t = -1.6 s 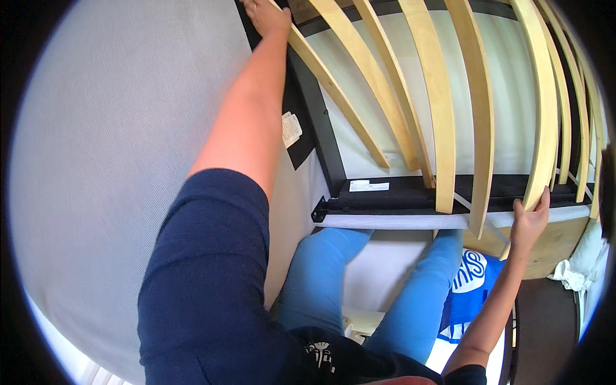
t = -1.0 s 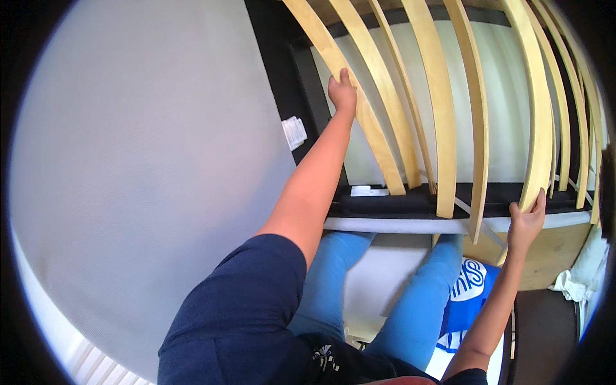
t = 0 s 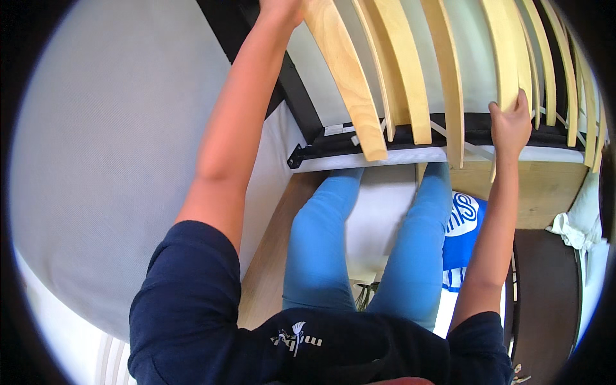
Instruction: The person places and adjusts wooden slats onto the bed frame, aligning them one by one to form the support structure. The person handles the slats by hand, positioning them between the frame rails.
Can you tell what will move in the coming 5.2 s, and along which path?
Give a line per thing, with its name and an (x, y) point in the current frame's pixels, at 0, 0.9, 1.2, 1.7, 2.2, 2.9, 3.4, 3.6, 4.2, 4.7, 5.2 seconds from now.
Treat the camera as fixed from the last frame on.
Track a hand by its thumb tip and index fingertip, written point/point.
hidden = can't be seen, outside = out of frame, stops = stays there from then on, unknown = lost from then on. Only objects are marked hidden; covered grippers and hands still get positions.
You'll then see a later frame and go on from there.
set of wooden bed slats joined by straps: (448, 53) outside outside (523, 43) (479, 25) (451, 9) (453, 47) (460, 49) (467, 53) (458, 28) (448, 12)
left hand: outside (289, 1)/(281, 8) (282, 10)/(278, 17) outside (268, 38)/(260, 49) (262, 23)/(250, 32) (264, 12)/(248, 15) (270, 11)/(253, 14) (288, 9)/(272, 11) (293, 20)/(276, 22) (278, 13)/(261, 21)
right hand: (495, 103)/(515, 88) (495, 98)/(507, 91) (535, 109)/(542, 96) unknown

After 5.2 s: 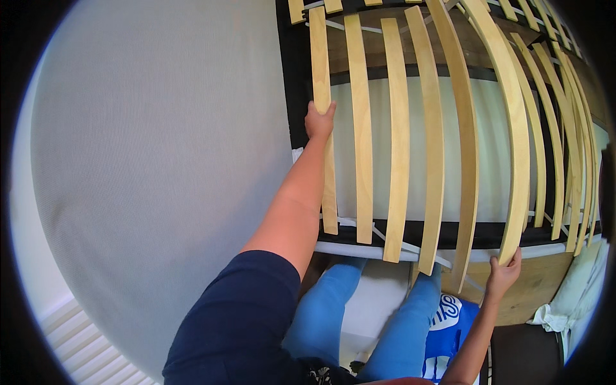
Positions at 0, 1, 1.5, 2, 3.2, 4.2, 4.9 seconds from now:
set of wooden bed slats joined by straps: (467, 135) (462, 136) (461, 131) (464, 133) (465, 130) (487, 139) (484, 132)
left hand: (335, 102)/(317, 103) (337, 108)/(340, 103) (365, 103)/(342, 89) (366, 110)/(347, 93) (357, 108)/(341, 94) (367, 94)/(344, 81) (374, 96)/(345, 78)
right hand: (494, 258)/(507, 246) (493, 258)/(507, 246) (493, 257)/(507, 244) (494, 256)/(508, 244) (499, 256)/(510, 247) (482, 235)/(496, 227) (482, 219)/(495, 216)

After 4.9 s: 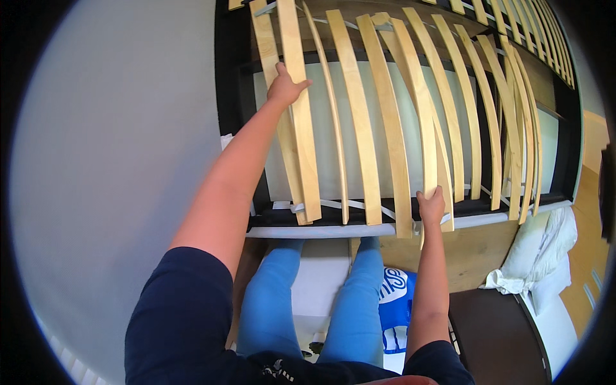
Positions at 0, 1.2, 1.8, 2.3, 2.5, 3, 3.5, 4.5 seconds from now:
set of wooden bed slats joined by straps: (419, 116) (387, 129) (388, 106) (378, 107) (385, 129) (385, 140) (384, 146) (378, 103)
left hand: (310, 83)/(282, 66) (294, 155)/(297, 152) (283, 165)/(268, 159) (281, 153)/(269, 149) (282, 150)/(267, 148) (275, 155)/(257, 150) (266, 161)/(250, 154) (269, 161)/(259, 159)
right hand: (419, 194)/(432, 191) (315, 167)/(319, 163) (308, 171)/(312, 164) (301, 168)/(306, 161) (302, 165)/(307, 161) (298, 165)/(304, 162) (291, 166)/(298, 162) (288, 172)/(292, 163)

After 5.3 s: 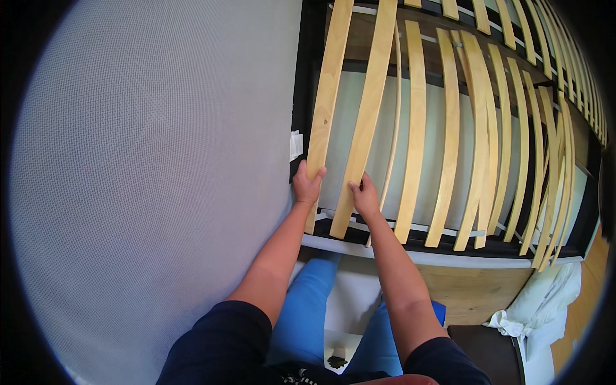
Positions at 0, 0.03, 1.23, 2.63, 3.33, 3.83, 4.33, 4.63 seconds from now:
set of wooden bed slats joined by straps: (449, 133) (450, 133) (440, 114) (429, 136) (422, 132) (439, 108) (441, 112) (436, 120)
left hand: (325, 167)/(312, 165) (325, 166)/(312, 164) (320, 165)/(307, 162) (319, 161)/(301, 154) stops
right hand: (351, 183)/(356, 174) (351, 183)/(356, 173) (342, 77)/(367, 55) (338, 72)/(362, 54) (336, 83)/(361, 63) (338, 92)/(367, 68) (336, 91)/(356, 64) (341, 124)/(363, 102)

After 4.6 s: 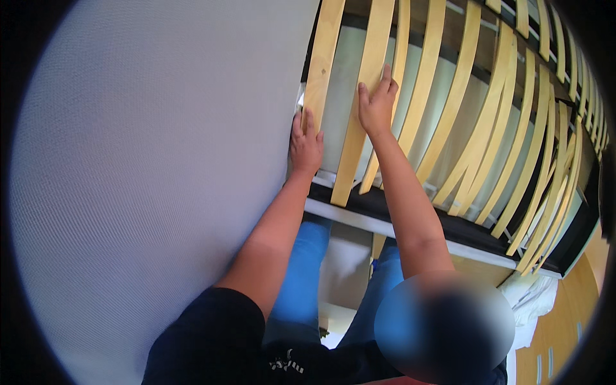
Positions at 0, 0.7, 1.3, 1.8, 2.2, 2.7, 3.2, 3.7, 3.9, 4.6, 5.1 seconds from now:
set of wooden bed slats joined by straps: (462, 106) (446, 140) (442, 146) (462, 102) (464, 101) (464, 102) (466, 100) (466, 99) (464, 100) (469, 105) (450, 135)
left hand: (322, 132)/(308, 109) (327, 132)/(317, 109) (325, 124)/(312, 109) (322, 129)/(306, 110) (325, 130)/(308, 110) (322, 126)/(302, 108) (323, 128)/(303, 110) (323, 128)/(305, 111) (325, 126)/(307, 109) (333, 124)/(315, 106) (326, 125)/(306, 106)
right hand: (361, 85)/(389, 67) (347, 98)/(370, 85) (345, 97)/(367, 86) (346, 102)/(364, 93) (347, 104)/(363, 95) (346, 102)/(363, 94) (347, 103)/(363, 96) (347, 105)/(363, 98) (353, 112)/(369, 105) (354, 123)/(374, 110) (342, 123)/(348, 121)

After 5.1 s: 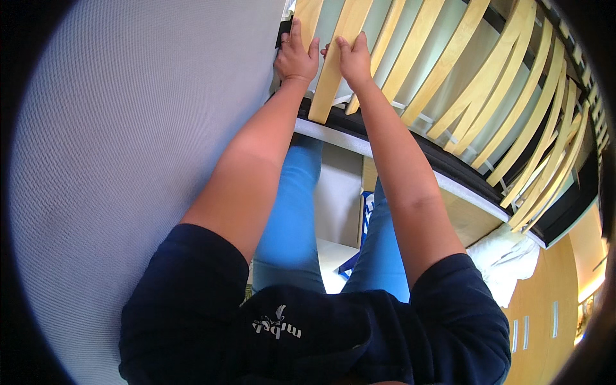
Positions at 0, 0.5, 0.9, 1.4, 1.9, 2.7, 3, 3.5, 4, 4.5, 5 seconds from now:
set of wooden bed slats joined by straps: (462, 67) (477, 63) (483, 45) (474, 61) (478, 50) (480, 47) (472, 55) (457, 70) (461, 80) (480, 56) (479, 68)
left hand: (319, 40)/(296, 19) (339, 62)/(314, 28) (340, 77)/(342, 41) (341, 73)/(345, 36) unknown
right hand: (338, 38)/(345, 37) (337, 41)/(346, 40) (369, 37)/(399, 31) (375, 26)/(405, 28) (378, 57)/(398, 63) (374, 57)/(393, 66) (373, 45)/(397, 53) (366, 51)/(393, 58) (374, 56)/(403, 63) (408, 69)/(424, 69) (422, 54)/(439, 58)

